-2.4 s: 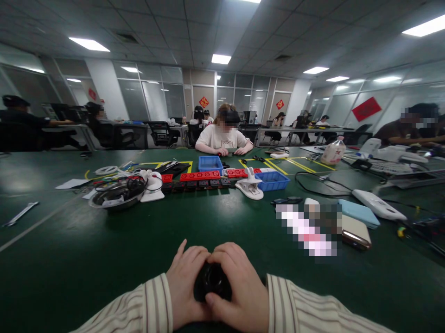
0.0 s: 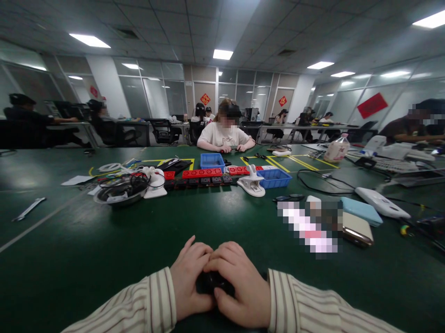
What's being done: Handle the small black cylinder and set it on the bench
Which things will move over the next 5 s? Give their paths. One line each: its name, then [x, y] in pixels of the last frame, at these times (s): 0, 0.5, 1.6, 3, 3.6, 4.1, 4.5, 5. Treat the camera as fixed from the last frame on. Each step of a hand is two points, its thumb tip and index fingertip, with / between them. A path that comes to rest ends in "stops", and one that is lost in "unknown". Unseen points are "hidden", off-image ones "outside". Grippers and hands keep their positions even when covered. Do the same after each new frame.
black plastic ring nut: [216, 280] [213, 280] [202, 283] [217, 281] [213, 296] [215, 282] [205, 285] [218, 281]
small black threaded cylinder: [212, 283] [210, 283] hidden [216, 285] [210, 300] [213, 285] [215, 284] [218, 283]
left hand: [213, 295]/[218, 267] [215, 298]/[220, 263] [213, 306]/[216, 283] [226, 319]/[216, 271] [217, 320]/[227, 267] [219, 308]/[216, 275] [216, 319]/[224, 272] [223, 314]/[215, 276]
right hand: [215, 292]/[204, 276] [216, 292]/[201, 273] [219, 304]/[200, 306] [198, 304]/[214, 273] [217, 312]/[199, 297] [203, 297]/[206, 277] [220, 313]/[201, 320] [200, 301]/[213, 274]

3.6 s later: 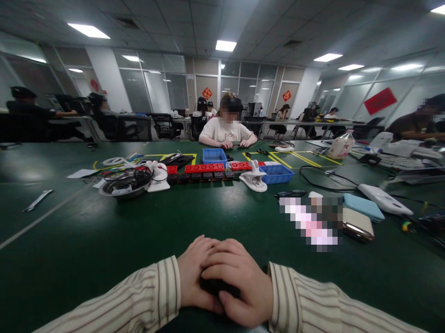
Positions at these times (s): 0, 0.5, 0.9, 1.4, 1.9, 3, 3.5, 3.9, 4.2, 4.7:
black plastic ring nut: [216, 284] [218, 271] [208, 274] [221, 270] [206, 277] [220, 273] [212, 280] [221, 273] [218, 273] [218, 279]
small black threaded cylinder: [213, 287] [216, 274] [218, 273] [221, 272] hidden [219, 275] [220, 276] [220, 276] [217, 276] [216, 281]
left hand: [220, 306]/[229, 258] [221, 295]/[219, 265] [219, 305]/[227, 262] [225, 300]/[218, 266] [218, 302]/[226, 264] [226, 313]/[221, 256] [216, 301]/[220, 276] [232, 315]/[220, 260] [218, 293]/[218, 268] [222, 310]/[224, 254]
right hand: [221, 298]/[204, 284] [207, 284]/[210, 266] [223, 299]/[205, 304] [204, 287]/[216, 264] [224, 296]/[208, 301] [213, 299]/[213, 270] [226, 293]/[212, 292] [209, 299]/[212, 263] [212, 283]/[211, 270] [217, 295]/[204, 271]

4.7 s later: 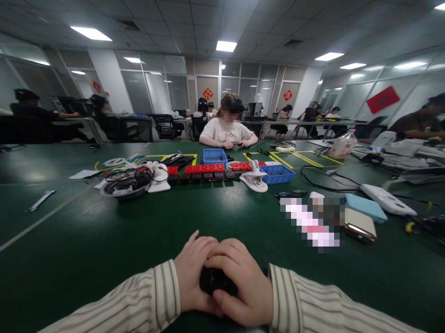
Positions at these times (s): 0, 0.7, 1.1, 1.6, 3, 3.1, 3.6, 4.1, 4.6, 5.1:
black plastic ring nut: [218, 279] [207, 279] [219, 280] [216, 277] [217, 278] [219, 271] [207, 274] [219, 269] [206, 277] [220, 270]
small black threaded cylinder: [216, 282] [217, 283] [218, 283] [213, 280] [215, 281] [218, 274] stops
left hand: [222, 311]/[224, 255] [216, 302]/[219, 277] [224, 310]/[225, 253] [216, 298]/[220, 272] [221, 305]/[223, 249] [224, 307]/[220, 253] [217, 299]/[218, 273] [224, 304]/[219, 256] [215, 294]/[221, 272] [226, 306]/[221, 253]
right hand: [216, 296]/[203, 272] [223, 296]/[210, 299] [214, 299]/[206, 272] [220, 288]/[206, 279] [216, 295]/[204, 272] [211, 290]/[210, 260] [225, 290]/[214, 293] [208, 289]/[213, 260] [225, 292]/[209, 294] [209, 296]/[213, 260]

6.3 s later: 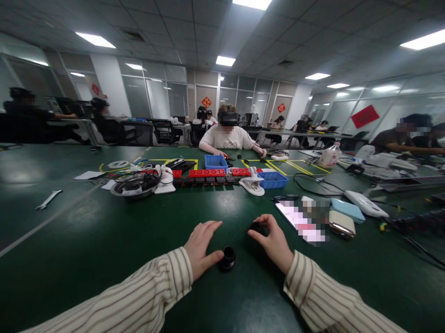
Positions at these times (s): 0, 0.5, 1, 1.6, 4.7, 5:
black plastic ring nut: [259, 228] [266, 236] [266, 236] [266, 236] hidden [207, 244]
small black threaded cylinder: [227, 259] [223, 262] [396, 318] [362, 250] [370, 236] [370, 236]
left hand: [224, 252]/[221, 224] [213, 228]/[212, 222] [217, 233]/[206, 253] [216, 228]/[207, 252] [225, 257]/[211, 270] outside
right hand: [250, 230]/[256, 223] [226, 268]/[216, 249] [393, 315]/[385, 289] [367, 243]/[376, 234] unknown

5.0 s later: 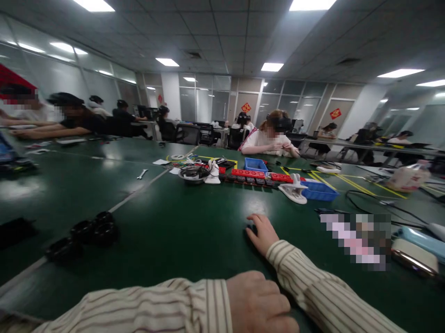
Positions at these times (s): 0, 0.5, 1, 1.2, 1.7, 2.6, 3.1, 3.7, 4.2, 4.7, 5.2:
black plastic ring nut: [252, 228] [246, 225] [246, 225] [262, 238] [266, 223] [266, 230] [263, 231] [268, 229] [263, 234] [267, 227] [258, 231]
small black threaded cylinder: [61, 250] [62, 251] [179, 295] [249, 240] [261, 226] [266, 230] [260, 229] [268, 228] [260, 231] [267, 228] [268, 228]
left hand: outside/[287, 325] [84, 239]/[54, 239] [172, 310]/[181, 275] [249, 253]/[253, 234] [259, 237]/[262, 225] [261, 252]/[263, 222] [258, 245]/[259, 233] [267, 255]/[264, 224] [257, 247]/[261, 236] [268, 258]/[261, 228] [257, 249]/[263, 236]
right hand: [249, 228]/[246, 220] [242, 225]/[240, 221] [242, 225]/[239, 223] [259, 223]/[253, 219] [257, 230]/[259, 218] [266, 235]/[261, 220] [264, 234]/[259, 228] [266, 232]/[261, 220] [267, 236]/[257, 231] [262, 227]/[264, 222] [270, 242]/[263, 245]

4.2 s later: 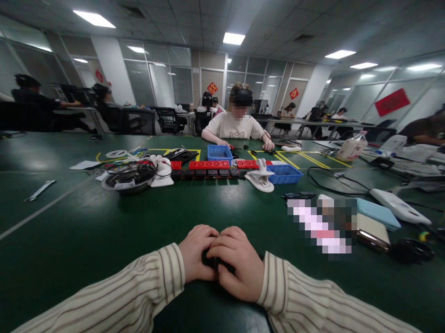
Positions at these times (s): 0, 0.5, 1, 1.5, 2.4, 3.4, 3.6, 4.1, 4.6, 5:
black plastic ring nut: [218, 263] [222, 251] [208, 261] [222, 252] [220, 255] [225, 254] [220, 256] [218, 268] [221, 257] hidden
small black threaded cylinder: [211, 263] [220, 256] [221, 255] [222, 255] [221, 258] [217, 262] [215, 259] [215, 271] [219, 260] hidden
left hand: [216, 272]/[220, 253] [228, 291]/[220, 244] [215, 277]/[222, 255] [228, 295]/[225, 238] [224, 287]/[221, 239] [222, 290]/[220, 246] [220, 284]/[223, 252] [220, 292]/[229, 238] [218, 277]/[225, 252] [223, 286]/[229, 244]
right hand: [221, 267]/[207, 262] [212, 258]/[220, 240] [224, 281]/[213, 290] [207, 268]/[219, 238] [210, 269]/[216, 242] [214, 255]/[222, 239] [210, 264]/[216, 252] [218, 280]/[212, 264] [212, 266]/[218, 254] [224, 286]/[210, 282]

